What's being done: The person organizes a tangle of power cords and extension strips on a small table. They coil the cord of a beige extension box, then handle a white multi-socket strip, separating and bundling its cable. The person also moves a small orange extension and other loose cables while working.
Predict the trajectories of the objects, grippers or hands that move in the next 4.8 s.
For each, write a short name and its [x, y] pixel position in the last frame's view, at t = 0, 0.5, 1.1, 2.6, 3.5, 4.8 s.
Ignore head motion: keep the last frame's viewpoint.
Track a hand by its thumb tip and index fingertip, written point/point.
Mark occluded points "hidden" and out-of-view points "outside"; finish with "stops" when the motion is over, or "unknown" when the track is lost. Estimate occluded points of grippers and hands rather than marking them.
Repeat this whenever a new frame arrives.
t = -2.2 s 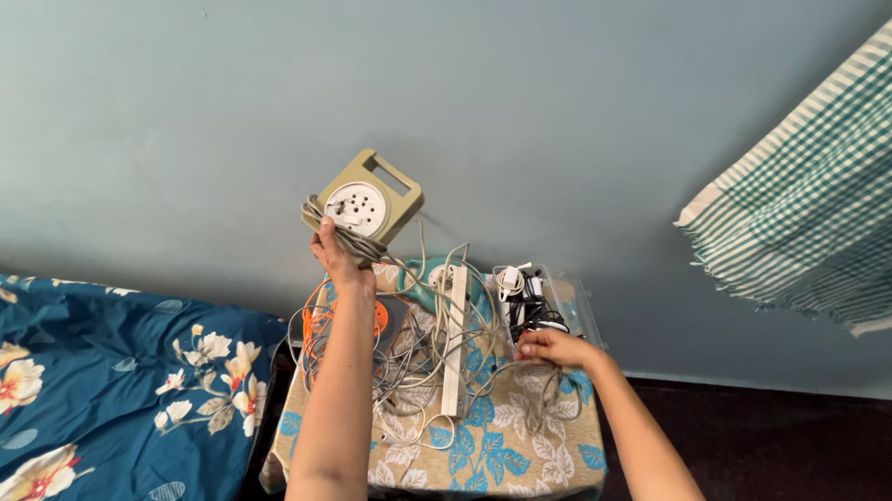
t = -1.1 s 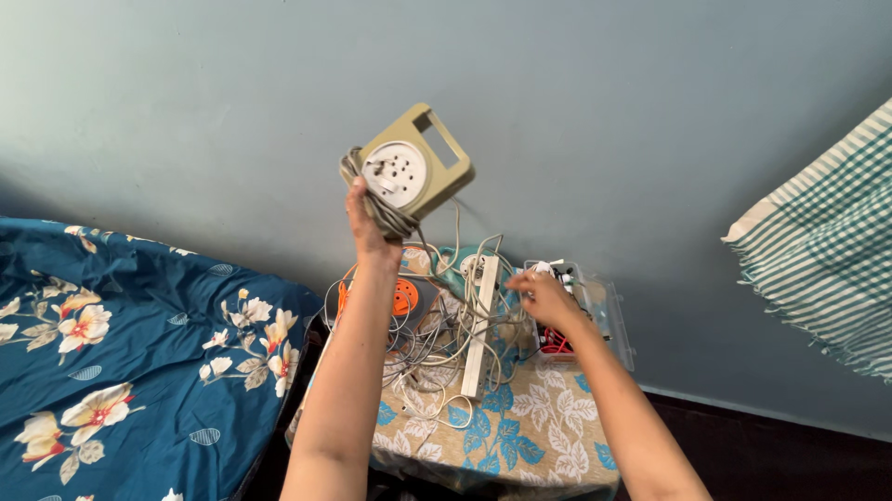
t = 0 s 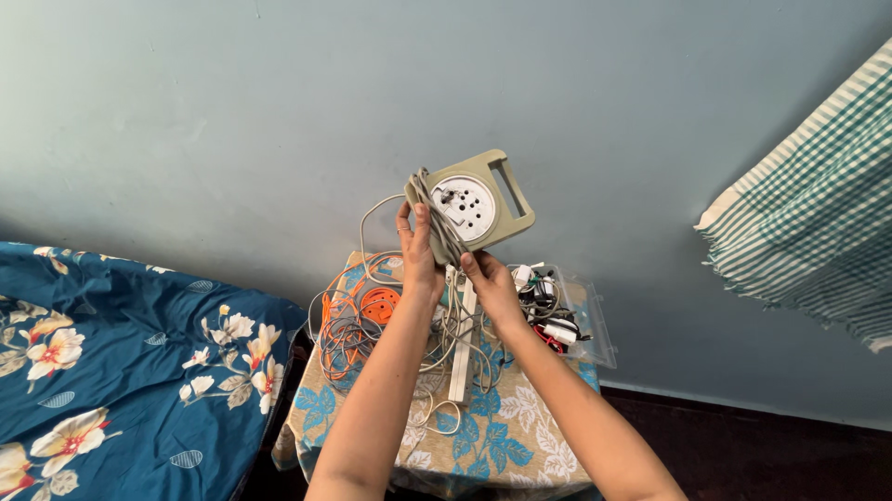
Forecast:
beige extension box with grey cord: [468, 209] [481, 203] [485, 202] [487, 231] [493, 239] [476, 213]
left hand: [416, 207]/[412, 196] [436, 201]/[425, 187] [435, 202]/[430, 185] [436, 204]/[436, 199] [439, 202]/[442, 206] [404, 199]/[435, 190]
right hand: [467, 257]/[460, 257] [480, 253]/[473, 273] [484, 253]/[476, 270] [496, 266]/[498, 290] [508, 279]/[505, 301] [475, 277]/[476, 286]

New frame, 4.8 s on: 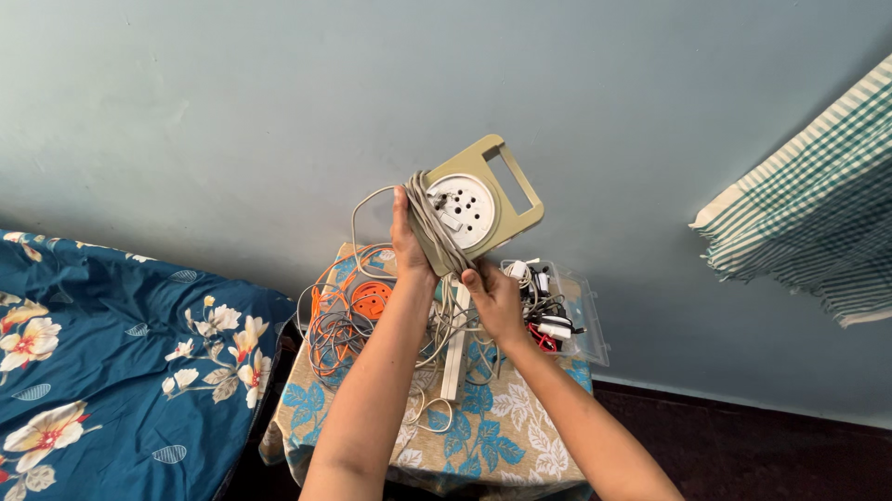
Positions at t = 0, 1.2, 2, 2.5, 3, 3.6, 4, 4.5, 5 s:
beige extension box with grey cord: [468, 206] [439, 214] [461, 227] [454, 263] [433, 276] [426, 276] [434, 276] [296, 164] [370, 174]
left hand: [394, 191]/[426, 181] [410, 213]/[392, 197] [459, 226]/[424, 196] [466, 242]/[432, 206] [451, 261]/[438, 217] [403, 234]/[426, 225] [398, 239]/[427, 226] [238, 186]/[265, 160] [314, 177]/[347, 167]
right hand: [466, 271]/[468, 280] [477, 311]/[477, 319] [466, 257]/[494, 245] [471, 244]/[502, 226] [471, 242]/[496, 228] [527, 245]/[534, 240] [557, 231]/[570, 237] [617, 314]/[629, 330] [561, 317]/[584, 297]

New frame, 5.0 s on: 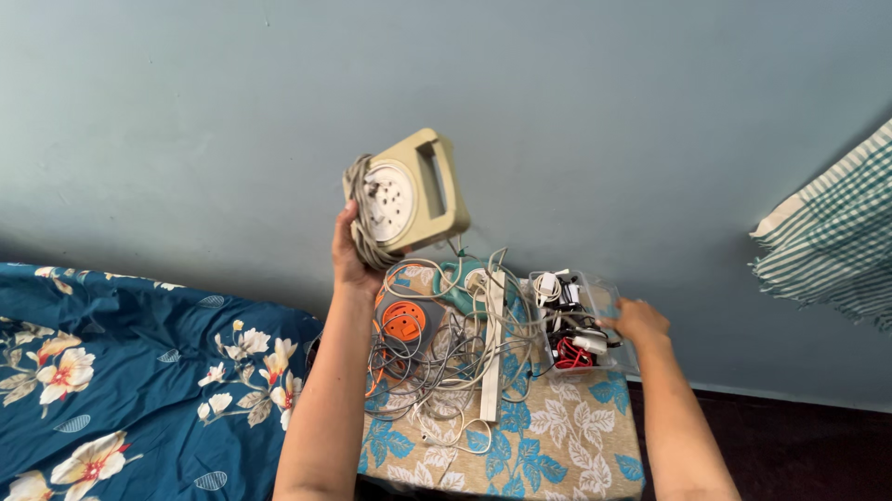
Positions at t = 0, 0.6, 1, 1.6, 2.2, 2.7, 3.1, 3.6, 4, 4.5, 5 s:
beige extension box with grey cord: [404, 196] [465, 203] [445, 181] [425, 189] [414, 203] [495, 222] [502, 231] [503, 244] [496, 246] [476, 255] [506, 277]
left hand: [349, 203]/[380, 190] [404, 200]/[436, 192] [390, 195]/[414, 181] [378, 207]/[397, 185] [372, 215]/[384, 199] [454, 224]/[451, 216] [458, 233]/[451, 225] [453, 243]/[460, 242] [453, 243]/[447, 238] [458, 248]/[431, 238] [495, 248]/[473, 226]
right hand: [596, 325]/[617, 303] [479, 242]/[483, 215] [462, 264]/[456, 269] [574, 256]/[571, 267] [603, 323]/[613, 333] [478, 289]/[480, 267] [506, 293]/[504, 286] [507, 313]/[505, 310] [514, 328]/[514, 330] [514, 319]/[518, 310] [509, 277]/[547, 246]

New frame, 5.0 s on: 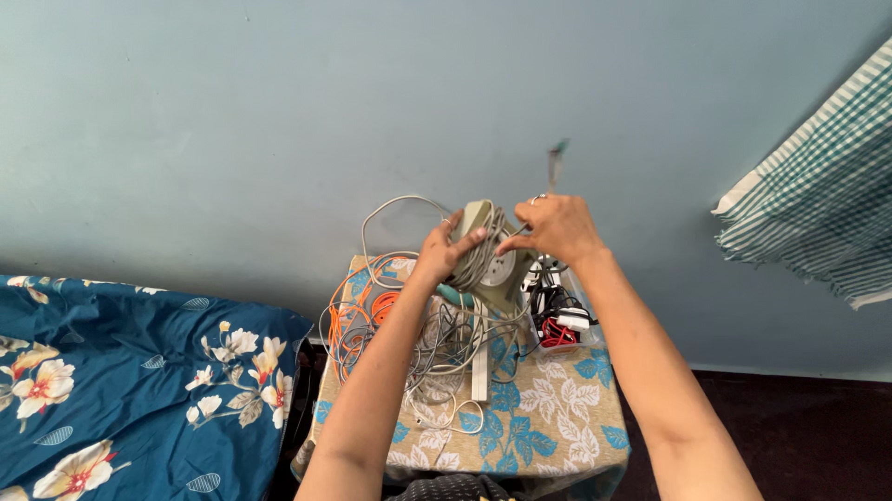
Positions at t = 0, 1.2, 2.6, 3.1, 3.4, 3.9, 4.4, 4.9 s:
beige extension box with grey cord: [493, 259] [497, 300] [384, 161] [372, 179] [376, 191] [439, 199] [471, 205] [458, 211]
left hand: [482, 230]/[459, 211] [470, 268]/[484, 259] [343, 179]/[363, 164] [334, 194]/[328, 196] [342, 202]/[330, 212] [403, 207]/[390, 210] [430, 212]/[421, 208] [418, 215]/[407, 217]
right hand: [498, 256]/[532, 225] [516, 238]/[525, 233] [577, 295]/[581, 296] [548, 324]/[561, 328] [555, 320]/[566, 324] [521, 276]/[520, 263] [486, 259]/[481, 265] [486, 285]/[478, 289]

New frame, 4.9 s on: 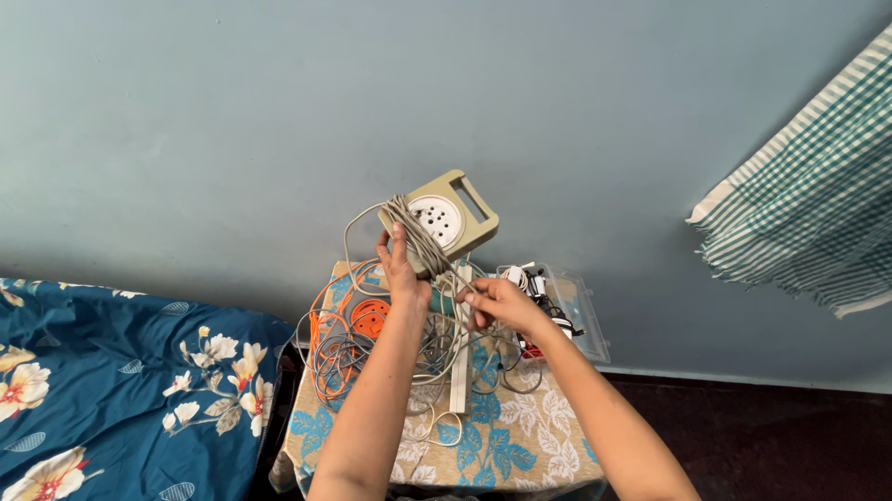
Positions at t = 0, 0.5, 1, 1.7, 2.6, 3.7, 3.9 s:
beige extension box with grey cord: [438, 221] [417, 213] [395, 211] [441, 293] [458, 178] [499, 223] [508, 243]
left hand: [395, 226]/[388, 226] [375, 217]/[362, 215] [370, 210]/[342, 204] [429, 259]/[424, 242] [428, 156]/[408, 150] [486, 192]/[464, 175] [492, 204]/[474, 190]
right hand: [464, 297]/[457, 301] [469, 314]/[457, 305] [469, 312]/[461, 305] [468, 227]/[476, 239] [458, 279]/[446, 275] [505, 211]/[524, 187] [510, 218]/[533, 194]

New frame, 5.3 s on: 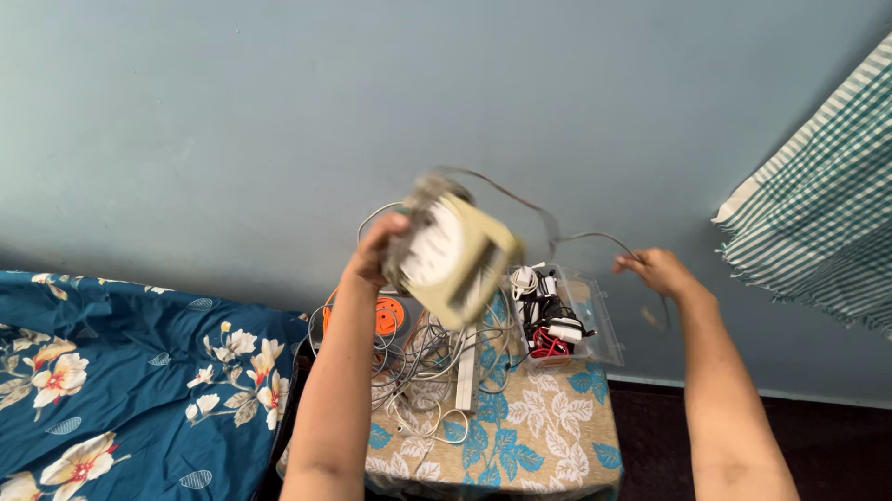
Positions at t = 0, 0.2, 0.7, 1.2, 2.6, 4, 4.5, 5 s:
beige extension box with grey cord: [449, 253] [384, 169] [342, 164] [363, 145] [412, 146] [435, 202] [491, 277] [503, 295]
left hand: [401, 214]/[432, 200] [330, 176]/[361, 160] [304, 175]/[296, 177] [319, 162]/[312, 150] [371, 166]/[354, 153] [427, 204]/[379, 174] [474, 258]/[466, 221] [469, 261]/[493, 241]
right hand: [618, 260]/[619, 268] [629, 287]/[630, 292] [564, 301]/[561, 290] [531, 296]/[531, 282] [494, 227]/[492, 222] [450, 281]/[470, 284] [484, 241]/[506, 227] [517, 221]/[527, 221]

